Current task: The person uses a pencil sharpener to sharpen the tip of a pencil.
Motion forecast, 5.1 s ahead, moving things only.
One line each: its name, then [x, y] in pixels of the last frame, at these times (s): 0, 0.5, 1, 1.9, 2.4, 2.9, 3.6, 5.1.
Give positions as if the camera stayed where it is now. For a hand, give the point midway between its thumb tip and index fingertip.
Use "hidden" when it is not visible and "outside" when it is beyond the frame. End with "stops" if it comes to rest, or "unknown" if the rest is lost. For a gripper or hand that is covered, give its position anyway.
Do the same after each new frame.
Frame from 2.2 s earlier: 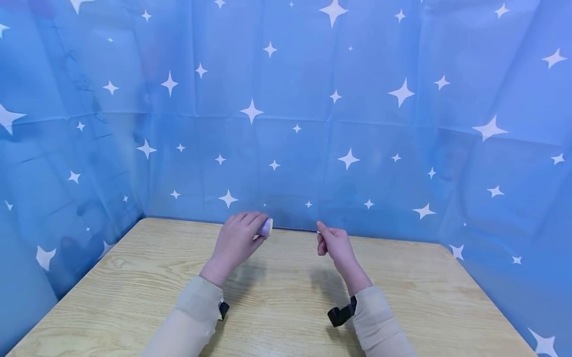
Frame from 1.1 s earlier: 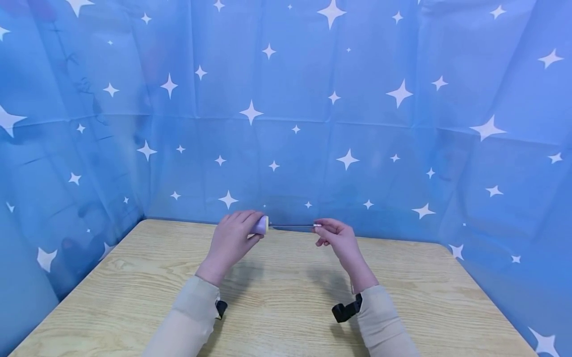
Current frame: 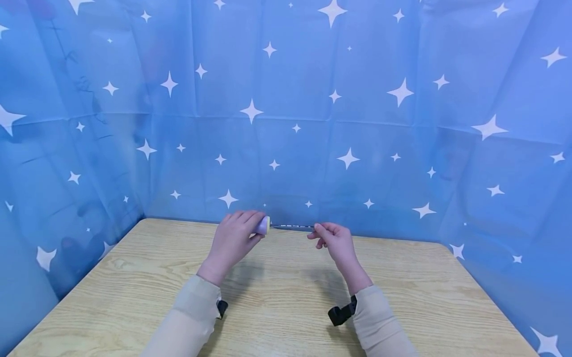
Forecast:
right hand: [321, 226] [321, 227] [322, 227] [323, 228] [324, 230] [329, 234] [321, 231] [306, 228]

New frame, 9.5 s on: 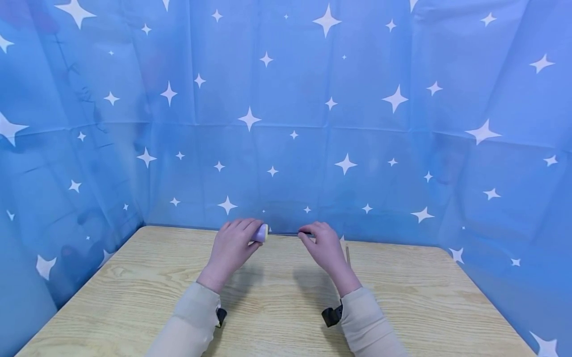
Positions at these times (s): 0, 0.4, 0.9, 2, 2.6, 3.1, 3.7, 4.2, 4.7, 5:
black pencil: [291, 234] [291, 234] [292, 235] [302, 229] [309, 234] [317, 242] [326, 251] [327, 257] [327, 261] [327, 262]
right hand: [304, 233] [301, 237] [299, 237] [313, 234] [321, 240] [325, 247] [333, 255] [334, 260] [335, 264] [334, 265]

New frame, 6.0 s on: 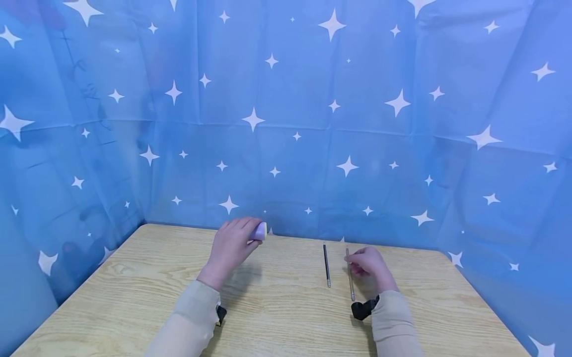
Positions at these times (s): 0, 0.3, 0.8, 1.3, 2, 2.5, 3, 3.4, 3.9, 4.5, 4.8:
lilac pencil sharpener with yellow cap: [260, 231] [260, 230] [260, 231] [260, 230] [253, 226] [255, 226] [260, 229] [263, 231] [269, 233] stops
yellow pencil: [349, 275] [349, 275] [350, 274] [352, 274] [343, 239] [319, 233] [304, 234] [299, 236] stops
left hand: [268, 233] [268, 233] [268, 232] [268, 233] [261, 228] [262, 227] [268, 230] [271, 232] [277, 234] stops
right hand: [353, 262] [356, 268] [356, 273] [358, 274] [350, 241] [329, 236] [317, 236] [312, 238] [308, 239] stops

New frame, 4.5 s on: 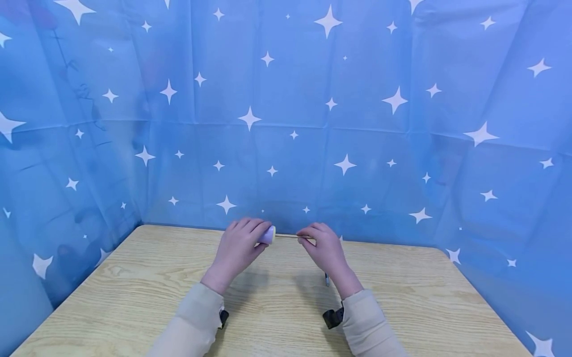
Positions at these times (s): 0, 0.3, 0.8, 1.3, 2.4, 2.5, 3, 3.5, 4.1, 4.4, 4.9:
lilac pencil sharpener with yellow cap: [268, 235] [269, 235] [260, 230] [256, 227] stops
yellow pencil: [299, 236] [299, 237] [296, 232] [294, 228] stops
left hand: [276, 235] [277, 235] [269, 230] [264, 228] stops
right hand: [304, 239] [303, 239] [313, 232] [327, 230] [328, 230] [328, 230] [329, 230] [332, 234] [327, 229] stops

